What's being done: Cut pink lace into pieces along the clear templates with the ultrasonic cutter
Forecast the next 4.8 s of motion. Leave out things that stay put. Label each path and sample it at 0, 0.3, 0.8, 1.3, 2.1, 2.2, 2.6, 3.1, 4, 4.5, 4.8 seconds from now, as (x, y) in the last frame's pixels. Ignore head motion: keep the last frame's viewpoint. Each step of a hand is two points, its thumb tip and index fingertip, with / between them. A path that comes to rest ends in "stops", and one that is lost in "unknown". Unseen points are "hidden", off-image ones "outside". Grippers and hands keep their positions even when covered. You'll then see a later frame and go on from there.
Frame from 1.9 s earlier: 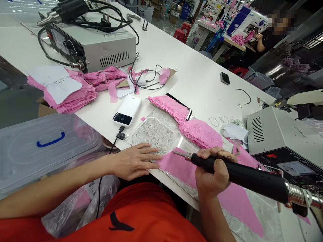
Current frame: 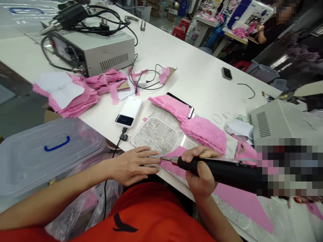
black ultrasonic cutter handpiece: (235, 175) (282, 188) outside (317, 203) (300, 190) (303, 190) (279, 176) outside outside outside outside
left hand: (146, 176)/(160, 173) (152, 171)/(168, 168) (210, 201)/(215, 193) (211, 203)/(218, 194) (210, 205)/(217, 195) (210, 205)/(216, 195) (210, 204)/(214, 195) (209, 201)/(217, 194) (210, 204)/(217, 196) (206, 203)/(215, 198) (203, 204)/(213, 201)
right hand: (197, 160)/(200, 159) (234, 167)/(235, 162) (284, 189)/(286, 184) (268, 174)/(273, 173) (256, 166)/(261, 167) (254, 165)/(260, 165) (239, 156)/(243, 156) (272, 172)/(275, 170) (278, 184)/(282, 182) (286, 188)/(288, 186) (292, 203)/(294, 198)

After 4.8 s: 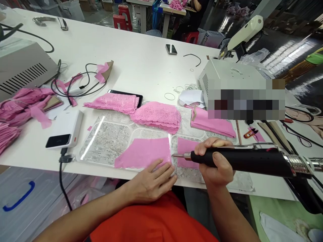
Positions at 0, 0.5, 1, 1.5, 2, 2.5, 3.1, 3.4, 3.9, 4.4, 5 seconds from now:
black ultrasonic cutter handpiece: (250, 161) (249, 162) (256, 163) (258, 142) (253, 140) (250, 140) (322, 163) (317, 165) (311, 162) outside outside
left hand: (169, 185)/(176, 178) (168, 184)/(175, 178) (170, 184)/(177, 178) (182, 165)/(186, 157) (182, 166)/(185, 156) (182, 166)/(185, 156) (182, 155)/(186, 147) (182, 152)/(186, 144) (184, 151)/(186, 143) stops
right hand: (214, 153)/(215, 147) (212, 155)/(212, 149) (217, 153)/(219, 148) (222, 132)/(226, 130) (219, 132)/(222, 129) (217, 130)/(220, 130) (277, 146)/(280, 144) (273, 148)/(277, 147) (270, 147)/(272, 146) (305, 166)/(306, 163) (313, 182)/(315, 178)

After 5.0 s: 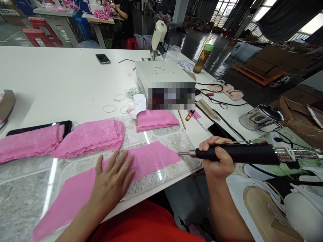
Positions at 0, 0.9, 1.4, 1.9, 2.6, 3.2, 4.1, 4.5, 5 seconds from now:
black ultrasonic cutter handpiece: (246, 154) (231, 147) (223, 143) (219, 140) (200, 137) (193, 137) (179, 140) (177, 141) (184, 149)
left hand: (132, 169)/(134, 157) (131, 169)/(134, 158) (130, 169)/(133, 158) (131, 169)/(133, 159) (131, 172)/(130, 161) (132, 173)/(130, 162) (129, 202)/(130, 187) (130, 205)/(132, 187) (129, 207)/(133, 191)
right hand: (217, 149)/(217, 145) (202, 144)/(204, 141) (195, 140)/(197, 137) (191, 139)/(194, 136) (169, 138)/(172, 136) (162, 140)/(164, 137) (144, 149)/(146, 145) (141, 150)/(144, 147) (147, 159)/(147, 154)

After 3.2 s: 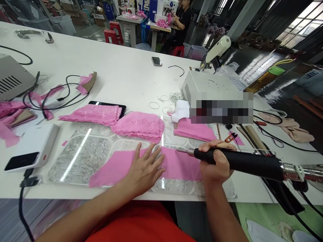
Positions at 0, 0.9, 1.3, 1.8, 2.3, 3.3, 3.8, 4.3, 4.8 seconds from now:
black ultrasonic cutter handpiece: (246, 162) (224, 160) (219, 159) (229, 170) (227, 170) (232, 199) stops
pink lined lace panel: (115, 168) (115, 168) (115, 168) (115, 168) (115, 168) (115, 168) (115, 168) (115, 168) (118, 179)
pink lined lace panel: (184, 165) (184, 165) (184, 165) (184, 165) (184, 165) (174, 169) (138, 164) (127, 168) (127, 171)
left hand: (164, 167)/(165, 157) (160, 191)/(163, 179) (159, 195)/(164, 180) (158, 196)/(164, 184) (158, 197)/(164, 183) (195, 157)/(195, 158) (114, 159)/(112, 162) (89, 181)/(92, 183) (90, 192)/(95, 188)
right hand: (215, 151)/(218, 149) (196, 152)/(199, 149) (192, 152)/(196, 150) (198, 163)/(199, 159) (198, 165)/(198, 161) unknown

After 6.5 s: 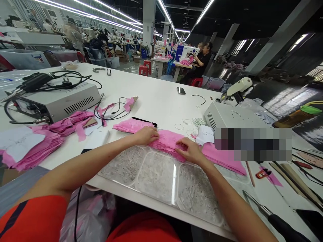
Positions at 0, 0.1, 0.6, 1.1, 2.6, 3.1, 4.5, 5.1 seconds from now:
sheer pink lace piece: (168, 138) (168, 139) (167, 138) (150, 164) (166, 161) stops
sheer pink lace piece: hidden hidden hidden hidden (170, 137) (206, 160) (206, 181) (206, 181)
left hand: (157, 138)/(157, 141) (157, 137)/(157, 141) (159, 133)/(159, 137) (134, 160)/(134, 164) (171, 142)/(164, 140) (190, 163)/(189, 160) (214, 150)/(213, 144) (214, 148)/(212, 151)
right hand: (175, 148)/(176, 145) (174, 148)/(175, 145) (178, 142)/(175, 143) (167, 176)/(161, 176) (174, 132)/(173, 132) (231, 170)/(230, 175) (230, 159)/(225, 156) (226, 159)/(223, 155)

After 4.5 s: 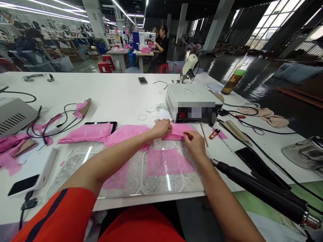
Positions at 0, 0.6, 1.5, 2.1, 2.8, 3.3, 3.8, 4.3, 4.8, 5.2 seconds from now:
plain pink fabric piece: (178, 130) (177, 130) (178, 162) (163, 156) (165, 157) (164, 156) (163, 156) (163, 156) (164, 156) (170, 160)
left hand: (173, 131)/(172, 126) (170, 130)/(170, 133) (177, 166)/(177, 165) (189, 166)/(191, 171) (192, 163)/(190, 170) (191, 165)/(191, 170) (190, 165)/(191, 171) (191, 164)/(192, 170) (191, 164)/(192, 170) (180, 150)/(180, 154)
right hand: (186, 135)/(183, 133) (183, 135)/(181, 133) (193, 169)/(190, 161) (194, 167)/(194, 165) (196, 165)/(194, 166) (196, 165)/(192, 165) (196, 165)/(193, 165) (198, 169)/(196, 168) (197, 168)/(195, 169) (197, 172)/(196, 174)

